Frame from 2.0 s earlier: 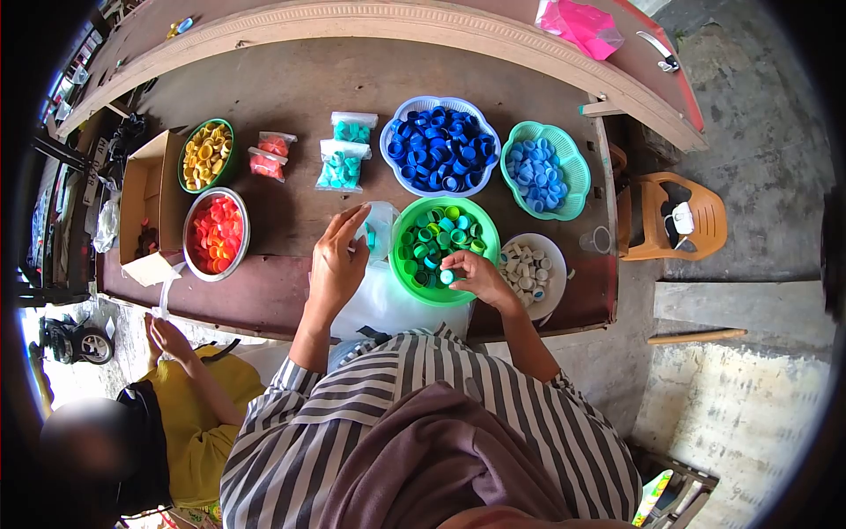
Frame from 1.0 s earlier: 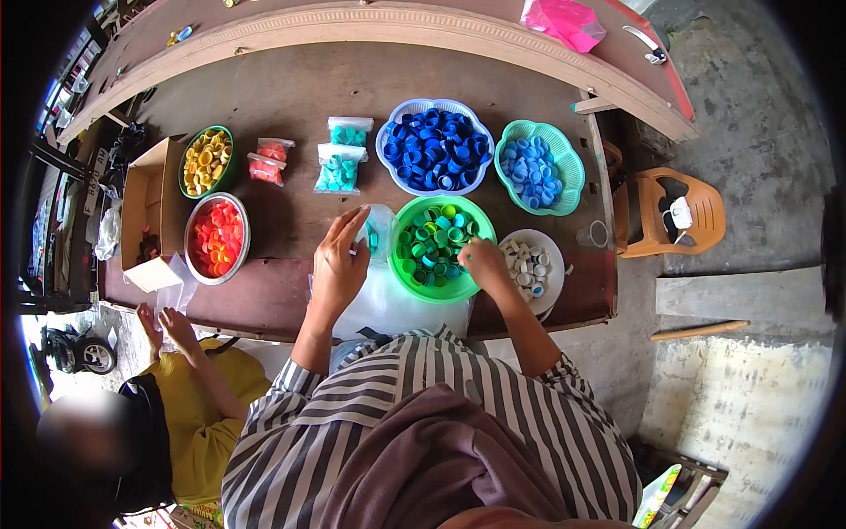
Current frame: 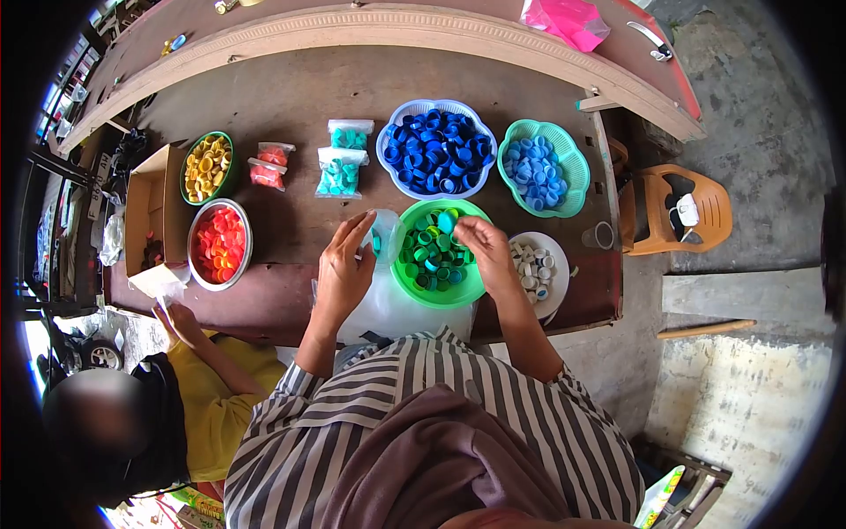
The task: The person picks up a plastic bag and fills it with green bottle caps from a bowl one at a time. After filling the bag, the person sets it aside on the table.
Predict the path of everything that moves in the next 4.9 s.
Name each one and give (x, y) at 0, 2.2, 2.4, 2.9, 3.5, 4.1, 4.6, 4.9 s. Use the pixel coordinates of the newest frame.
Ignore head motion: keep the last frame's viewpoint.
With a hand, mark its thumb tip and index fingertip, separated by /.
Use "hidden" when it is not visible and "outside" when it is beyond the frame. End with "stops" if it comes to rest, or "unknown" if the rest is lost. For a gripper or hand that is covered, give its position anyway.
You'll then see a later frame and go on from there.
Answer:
right hand: (454, 231)/(450, 231) (435, 273)/(438, 265) (461, 266)/(460, 262) (470, 256)/(472, 259) (458, 247)/(458, 245) (465, 266)/(466, 270) (453, 247)/(456, 234) (464, 272)/(456, 263)

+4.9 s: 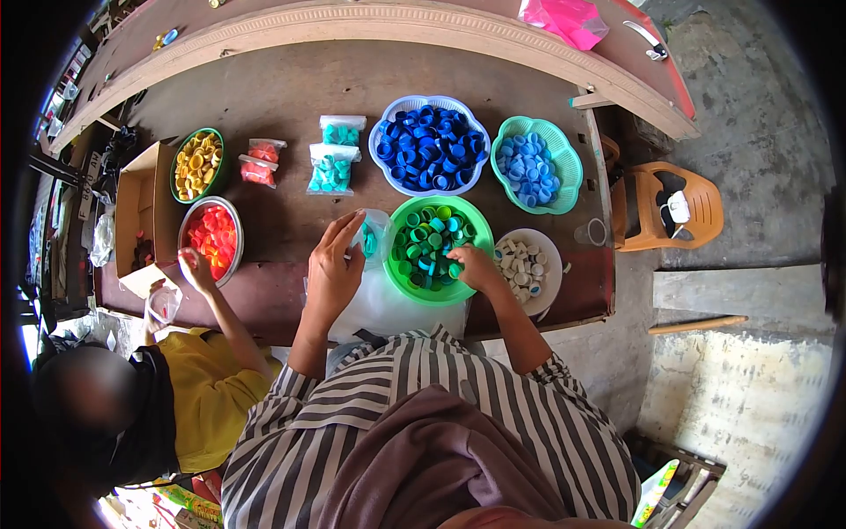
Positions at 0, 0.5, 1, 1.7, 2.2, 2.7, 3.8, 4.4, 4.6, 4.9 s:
right hand: (458, 269)/(449, 259) (435, 269)/(427, 246) (451, 247)/(461, 220) (448, 264)/(445, 254) (442, 244)/(449, 228) (450, 251)/(447, 229) (425, 270)/(421, 272) (423, 268)/(420, 266) (430, 262)/(430, 258) (444, 245)/(441, 244)

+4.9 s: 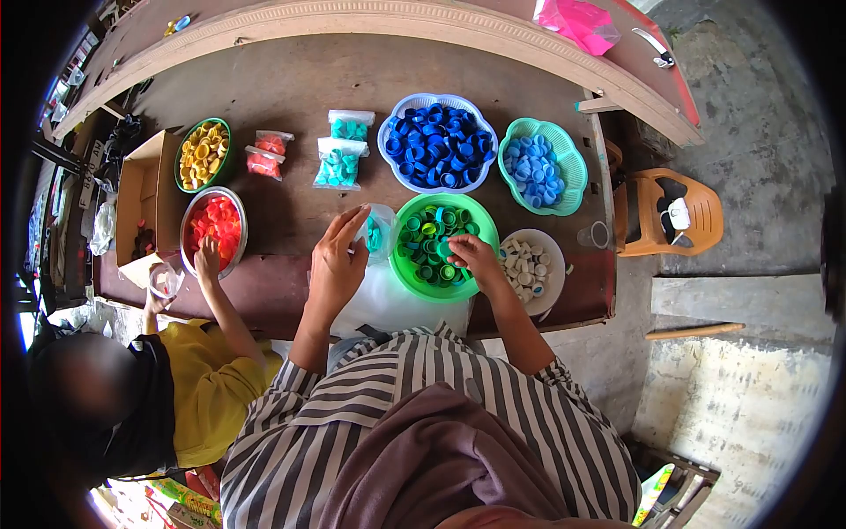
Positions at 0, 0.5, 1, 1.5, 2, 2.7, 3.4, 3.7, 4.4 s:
right hand: (450, 242)/(447, 241) (444, 254)/(444, 241) (434, 262)/(434, 259) (409, 244)/(406, 222) (463, 259)/(454, 241) (456, 265)/(445, 258) (428, 251)/(430, 240) (455, 248)/(451, 241) (424, 244)/(424, 246)

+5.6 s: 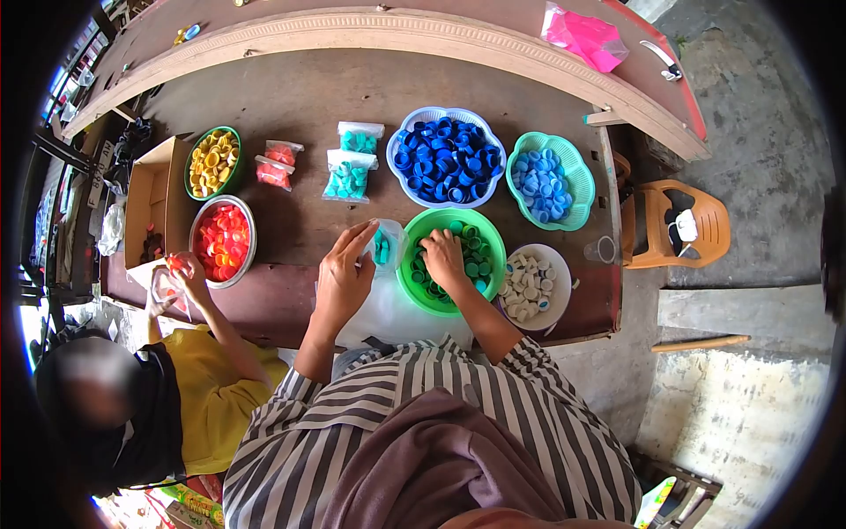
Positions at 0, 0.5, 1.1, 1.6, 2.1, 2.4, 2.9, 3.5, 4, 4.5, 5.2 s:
clear plastic bag with teal caps: (385, 246) (388, 235) (357, 229) (365, 227) (362, 235) (371, 240) (378, 249) stops
left hand: (365, 255)/(376, 223) (371, 243)/(381, 211) (332, 234)/(339, 202) (342, 233)/(350, 202) (341, 243)/(348, 211) (349, 249)/(359, 214) (357, 257)/(368, 224) stops
right hand: (422, 252)/(422, 247) (434, 224)/(431, 205) (436, 252)/(434, 244) (453, 243)/(452, 242) (446, 256)/(451, 238) (459, 264)/(467, 244) (468, 300)/(466, 295) (474, 280)/(469, 282) (475, 260)/(466, 250) (448, 281)/(447, 253) (469, 256)/(472, 236)

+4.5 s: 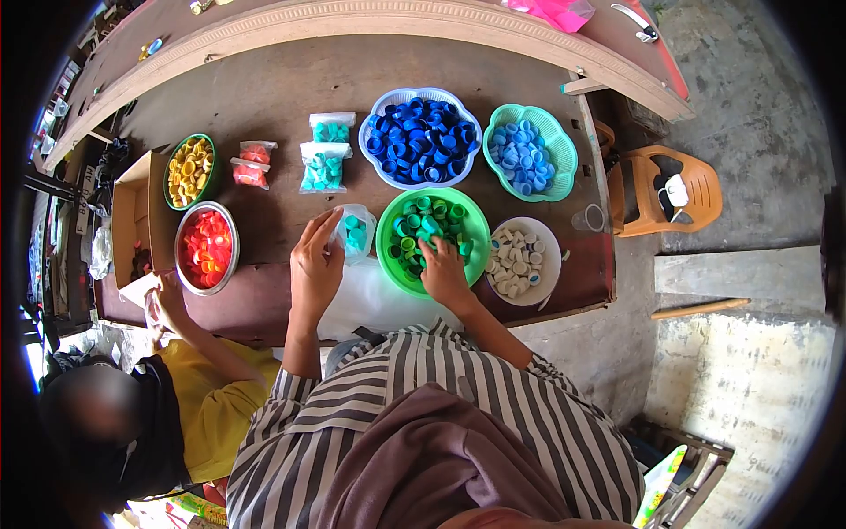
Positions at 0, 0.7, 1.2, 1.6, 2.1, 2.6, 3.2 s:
right hand: (432, 263)/(429, 234) (452, 236)/(454, 215) (466, 234)/(466, 216) (448, 242)/(434, 226) (465, 231)/(457, 219) (453, 232)/(447, 228) (434, 238)/(439, 227)

